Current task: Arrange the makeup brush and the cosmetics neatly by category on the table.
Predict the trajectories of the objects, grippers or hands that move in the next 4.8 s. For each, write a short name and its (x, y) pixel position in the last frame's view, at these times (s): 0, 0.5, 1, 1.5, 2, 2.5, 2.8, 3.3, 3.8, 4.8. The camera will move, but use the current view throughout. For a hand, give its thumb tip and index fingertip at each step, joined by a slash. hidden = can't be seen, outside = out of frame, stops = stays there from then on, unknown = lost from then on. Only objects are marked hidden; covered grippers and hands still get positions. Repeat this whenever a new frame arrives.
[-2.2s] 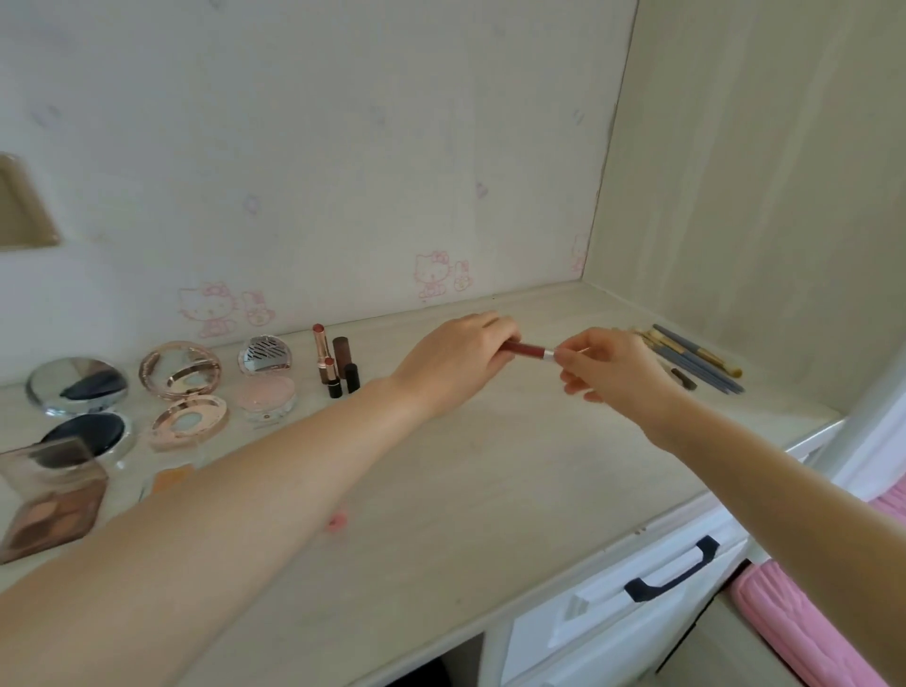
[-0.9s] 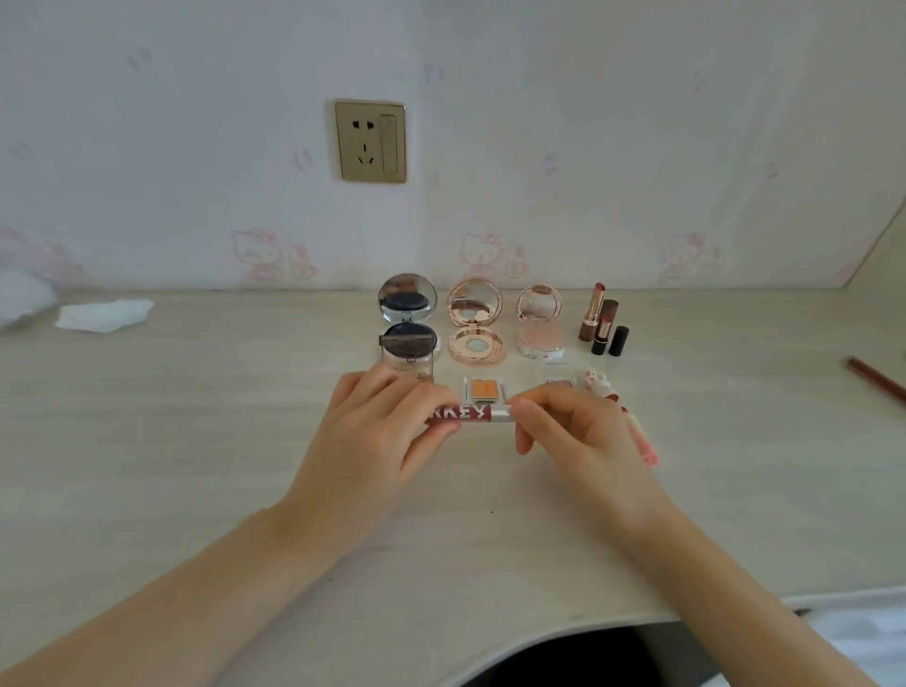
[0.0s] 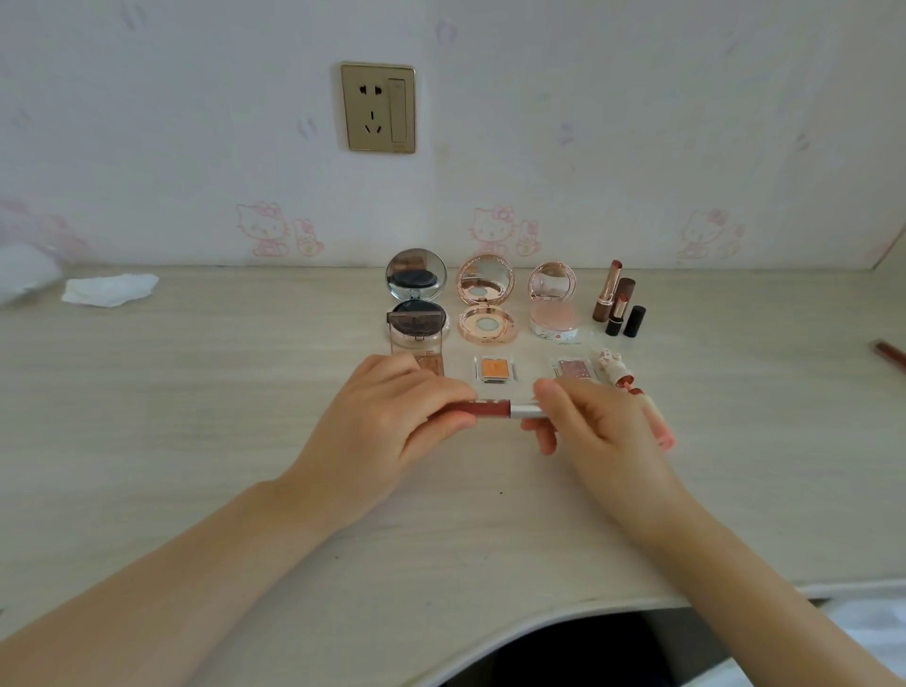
red lip gloss with silver cap: (484, 409) (482, 408) (479, 407) (480, 414) (474, 404) (475, 401) (472, 406) (473, 403) (482, 390) (484, 386)
left hand: (471, 409)/(467, 393) (469, 403)/(458, 399) (475, 415)/(455, 402) (473, 418)/(459, 408) (467, 410)/(458, 396) (471, 408)/(465, 392) (463, 415)/(446, 402) (462, 411)/(447, 398) (461, 396)/(447, 388) (455, 389)/(446, 386)
right hand: (543, 380)/(537, 441) (540, 380)/(525, 437) (541, 374)/(524, 429) (525, 399)/(520, 425) (518, 397)/(514, 379) (544, 374)/(516, 409) (526, 404)/(513, 391) (527, 393)/(514, 392) (536, 392)/(525, 373) (559, 381)/(551, 361)

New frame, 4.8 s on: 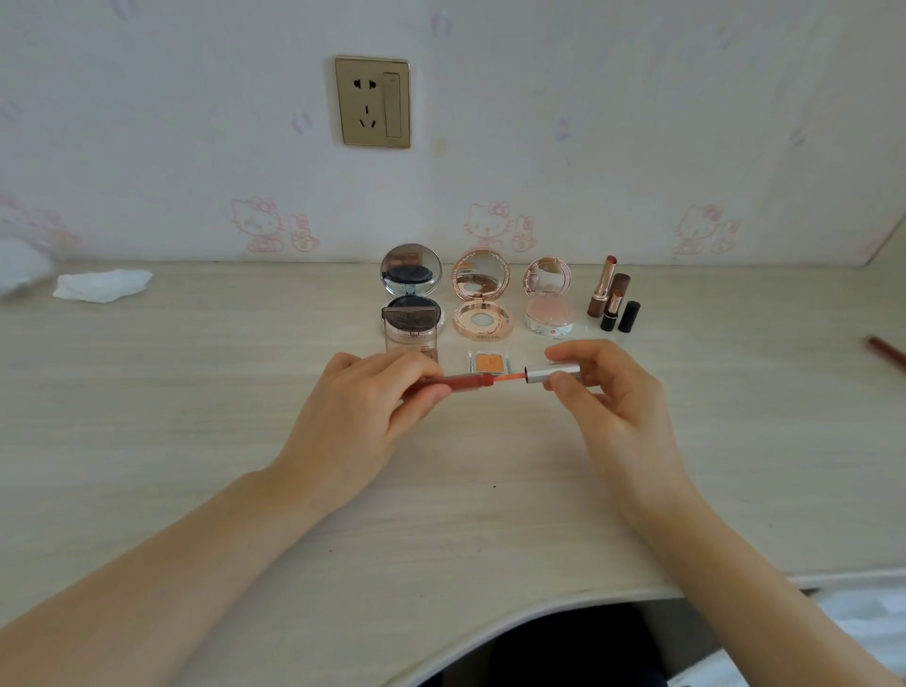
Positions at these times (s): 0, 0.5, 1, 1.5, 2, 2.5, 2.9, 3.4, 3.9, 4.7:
red lip gloss with silver cap: (478, 381) (588, 371) (720, 407) (664, 396) (636, 385) (636, 383) (664, 408) (662, 395) stops
brown lip gloss with rose-gold cap: (889, 353) (889, 353) (889, 353) (889, 353) (889, 353) (889, 353) (889, 353) (889, 353) outside outside
left hand: (448, 383)/(440, 381) (569, 403)/(588, 383) (810, 504)/(773, 439) (744, 479)/(721, 443) (719, 456)/(709, 454) (717, 458)/(713, 445) (724, 405)/(730, 392) (852, 382)/(854, 366) (890, 357)/outside (842, 315)/(852, 314)
right hand: (552, 375)/(544, 355) (670, 325)/(656, 304) (698, 328)/(673, 318) (650, 343)/(625, 338) (618, 334)/(606, 336) (632, 331)/(618, 327) (758, 369)/(739, 363) outside outside outside

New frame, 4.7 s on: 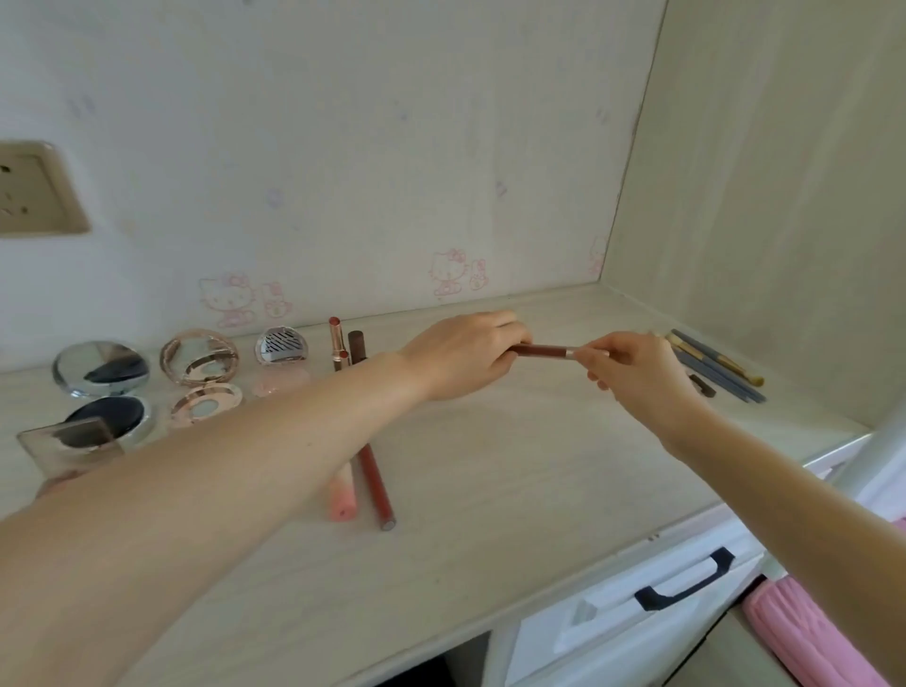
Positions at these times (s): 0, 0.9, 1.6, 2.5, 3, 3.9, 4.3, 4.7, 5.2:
brown lip gloss with rose-gold cap: (545, 351) (162, 481) (91, 533) (85, 539) (83, 553) (93, 549) (92, 551) (87, 546) (103, 531)
left hand: (514, 347)/(526, 343) (117, 498)/(145, 474) (66, 526)/(78, 512) (75, 540)/(69, 533) (74, 551)/(57, 547) (76, 556)/(96, 541) (79, 557)/(70, 545) (68, 566)/(65, 539) (68, 561)/(65, 521)
right hand: (576, 346)/(576, 359) (233, 445)/(226, 478) (143, 499)/(142, 531) (161, 531)/(136, 518) (145, 546)/(129, 538) (149, 536)/(136, 518) (172, 529)/(147, 522) (162, 517)/(140, 515) (202, 487)/(183, 472)

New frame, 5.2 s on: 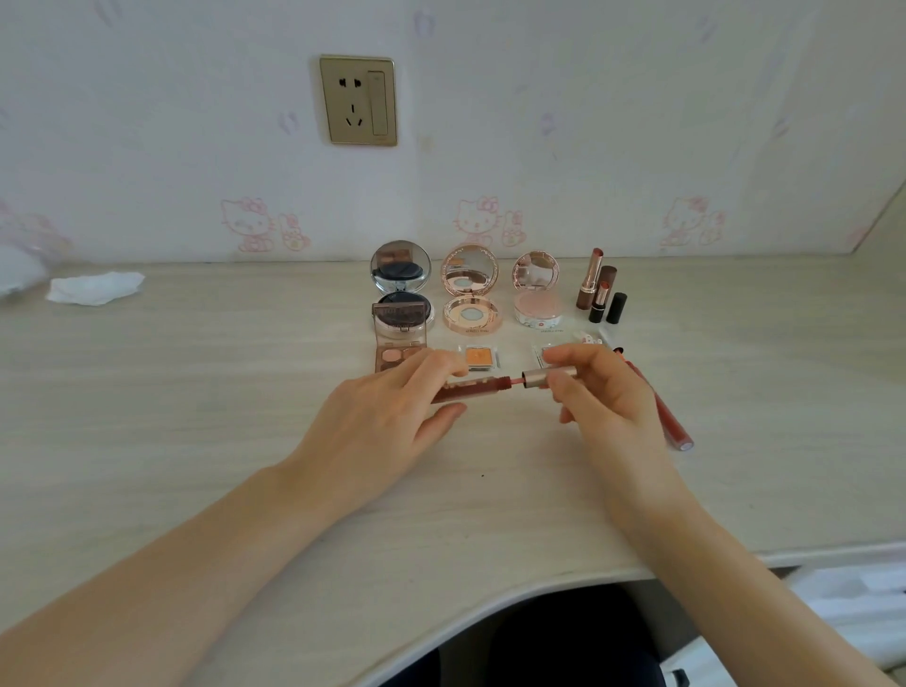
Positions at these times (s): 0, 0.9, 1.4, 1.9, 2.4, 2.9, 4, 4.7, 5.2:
brown lip gloss with rose-gold cap: (490, 385) (649, 384) (733, 381) (685, 377) (665, 386) (664, 390) (667, 400) stops
left hand: (465, 402)/(462, 371) (618, 488)/(645, 421) (767, 481)/(755, 416) (751, 455)/(713, 402) (731, 445)/(695, 401) (731, 445)/(697, 403) (865, 397)/(852, 388) outside (901, 323)/outside
right hand: (550, 370)/(539, 353) (684, 302)/(670, 288) (704, 300)/(691, 294) (637, 310)/(628, 311) (618, 324)/(614, 323) (616, 327)/(615, 327) outside/(898, 395) outside outside

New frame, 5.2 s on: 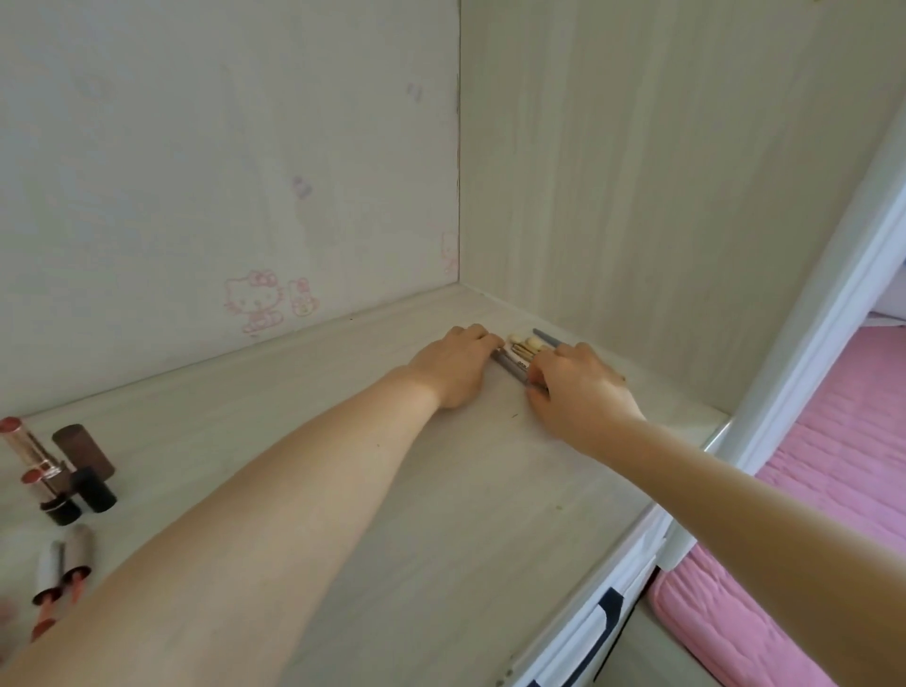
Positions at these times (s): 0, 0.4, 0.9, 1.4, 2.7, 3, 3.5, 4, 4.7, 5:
gray eyebrow pencil: (512, 367) (491, 384) (404, 422) outside outside outside outside outside outside (106, 642)
gray eyebrow pencil cap: hidden hidden hidden (17, 630) outside outside outside outside outside (156, 544)
left hand: (469, 359)/(500, 338) (459, 363)/(466, 367) (363, 424)/(368, 426) outside outside outside outside outside outside (40, 625)/(64, 608)
right hand: (535, 377)/(534, 377) (530, 381)/(530, 389) (461, 418)/(445, 418) (35, 603)/(35, 604) outside outside outside outside (2, 631)/outside (161, 550)/(144, 556)

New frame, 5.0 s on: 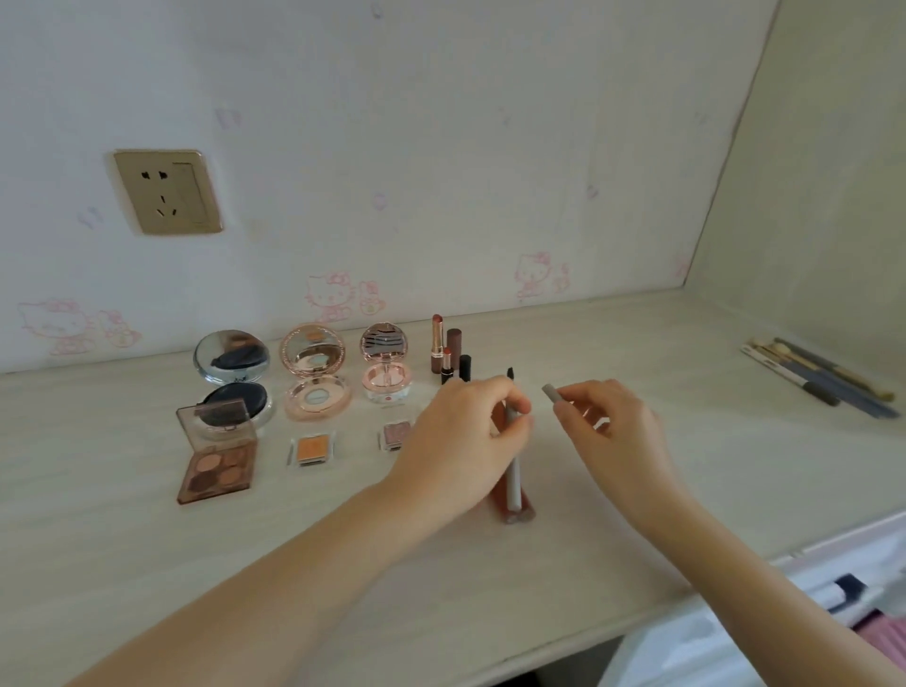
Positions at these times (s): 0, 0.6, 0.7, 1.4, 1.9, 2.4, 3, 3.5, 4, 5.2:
gray eyebrow pencil: (512, 446) (527, 467) (528, 472) (519, 467) (509, 465) (480, 415) (480, 415) (480, 415) (480, 415) hidden
gray eyebrow pencil cap: (555, 397) (558, 425) (557, 426) (548, 428) (510, 429) hidden hidden hidden hidden hidden
white makeup pencil with dark cap: (790, 375) (790, 375) (790, 375) (790, 375) (790, 375) (790, 375) (790, 375) (793, 378) (766, 390) (384, 427)
left hand: (531, 410)/(534, 407) (548, 429)/(526, 428) (551, 436)/(530, 431) (554, 502)/(533, 473) (555, 504)/(532, 454) (566, 475)/(541, 432) (682, 402)/(683, 380) (772, 370)/(785, 346) (757, 373)/(753, 370) (381, 426)/(371, 450)
right hand: (556, 402)/(549, 401) (555, 416)/(548, 405) (552, 419)/(547, 408) (545, 435)/(532, 409) (515, 434)/(500, 409) (563, 436)/(546, 400) (775, 407)/(758, 380) (822, 383)/(810, 382) (809, 393)/(795, 389) (432, 431)/(411, 418)

